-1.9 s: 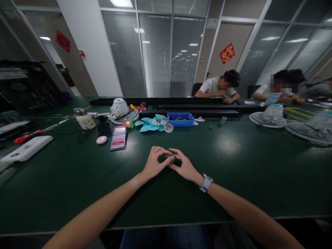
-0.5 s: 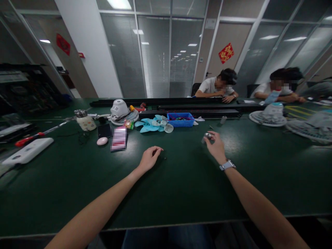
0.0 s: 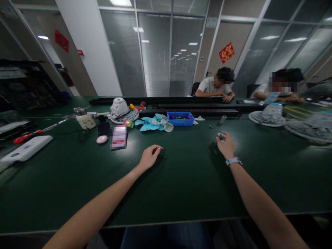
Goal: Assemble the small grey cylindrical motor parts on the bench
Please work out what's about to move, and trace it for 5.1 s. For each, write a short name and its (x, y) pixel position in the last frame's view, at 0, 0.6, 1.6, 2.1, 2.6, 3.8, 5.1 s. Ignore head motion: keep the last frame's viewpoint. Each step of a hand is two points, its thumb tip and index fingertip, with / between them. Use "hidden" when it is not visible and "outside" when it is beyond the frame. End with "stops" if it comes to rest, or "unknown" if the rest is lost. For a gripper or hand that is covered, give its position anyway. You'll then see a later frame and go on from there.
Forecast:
small grey cylindrical motor: (219, 137) (218, 138) (218, 138) (218, 138) (219, 137) (170, 156) (220, 139)
right hand: (217, 137)/(222, 132) (167, 167)/(161, 160) (219, 137)/(218, 132) (221, 136)/(221, 130) (215, 137)/(220, 134) (167, 162)/(168, 153) (179, 153)/(174, 147)

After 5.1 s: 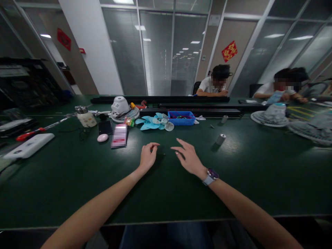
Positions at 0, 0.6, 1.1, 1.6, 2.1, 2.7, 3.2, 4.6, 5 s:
right hand: (179, 152)/(174, 146) (170, 159)/(164, 153) (202, 139)/(199, 133) (209, 140)/(206, 137) (203, 141)/(207, 134) (229, 134)/(230, 127) (213, 144)/(212, 141) (208, 136)/(205, 132) (226, 135)/(224, 132)

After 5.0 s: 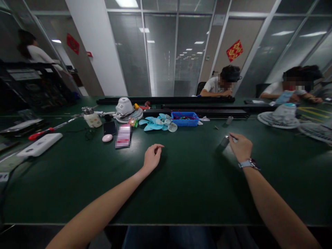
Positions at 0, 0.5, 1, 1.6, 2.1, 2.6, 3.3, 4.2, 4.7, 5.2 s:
small grey cylindrical motor: (225, 141) (225, 141) (227, 140) (193, 143) (173, 159) (173, 159) (213, 139) (225, 141) stops
left hand: (159, 148)/(163, 147) (160, 148)/(163, 147) (160, 148)/(164, 147) (166, 150)/(169, 147) (174, 156)/(175, 155) (167, 152)/(167, 152) (162, 148)/(164, 148) stops
right hand: (231, 136)/(230, 133) (229, 136)/(228, 133) (221, 140)/(227, 135) (191, 146)/(194, 141) (170, 165)/(171, 158) (170, 165)/(174, 160) (209, 139)/(213, 136) (175, 160)/(171, 150) (172, 160)/(166, 158) (222, 135)/(220, 131)

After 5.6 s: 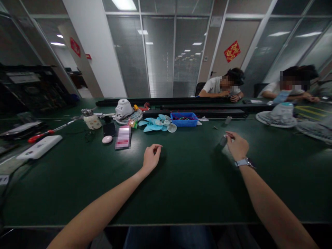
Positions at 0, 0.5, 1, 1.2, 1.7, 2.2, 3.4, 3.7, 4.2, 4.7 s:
small grey cylindrical motor: (224, 140) (224, 140) (224, 140) (226, 139) (192, 144) (175, 158) stops
left hand: (160, 147)/(162, 147) (160, 148)/(162, 147) (160, 148)/(162, 147) (160, 148)/(162, 147) (167, 150)/(168, 148) (175, 156)/(176, 154) (175, 155)/(177, 155) (175, 155)/(176, 155) (170, 148)/(171, 149) (167, 153)/(167, 153)
right hand: (228, 135)/(227, 132) (227, 134)/(227, 132) (224, 136)/(228, 132) (221, 138)/(228, 133) (191, 146)/(195, 135) (174, 162)/(174, 148) (173, 164)/(173, 150) (172, 165)/(172, 151) stops

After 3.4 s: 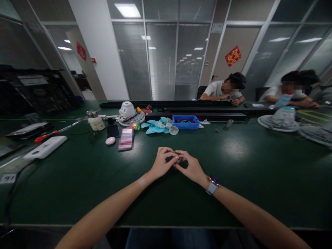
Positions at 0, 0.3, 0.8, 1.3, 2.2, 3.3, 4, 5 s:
small grey cylindrical motor: (177, 160) (176, 161) (176, 162) (176, 162) (225, 143) stops
left hand: (177, 158)/(179, 157) (177, 157)/(178, 157) (172, 151)/(173, 151) (170, 155)/(169, 155) (165, 150)/(166, 151) stops
right hand: (175, 166)/(175, 152) (174, 167)/(174, 153) (174, 168)/(175, 152) (173, 169)/(174, 152) (222, 141)/(230, 136) (174, 159)/(169, 157) (227, 139)/(226, 137) (227, 139)/(227, 137)

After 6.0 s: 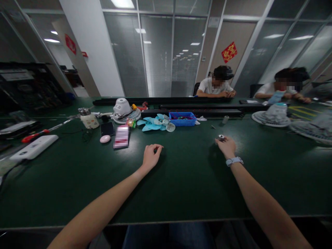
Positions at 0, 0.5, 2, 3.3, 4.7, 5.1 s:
small grey cylindrical motor: (220, 138) (175, 150) (191, 142) (219, 139) stops
left hand: (161, 147)/(163, 148) (171, 152)/(171, 146) (166, 154)/(167, 153) (160, 147)/(163, 147) stops
right hand: (215, 139)/(219, 137) (173, 155)/(172, 146) (187, 145)/(190, 139) (167, 167)/(161, 159) (186, 150)/(182, 147) (222, 132)/(220, 131)

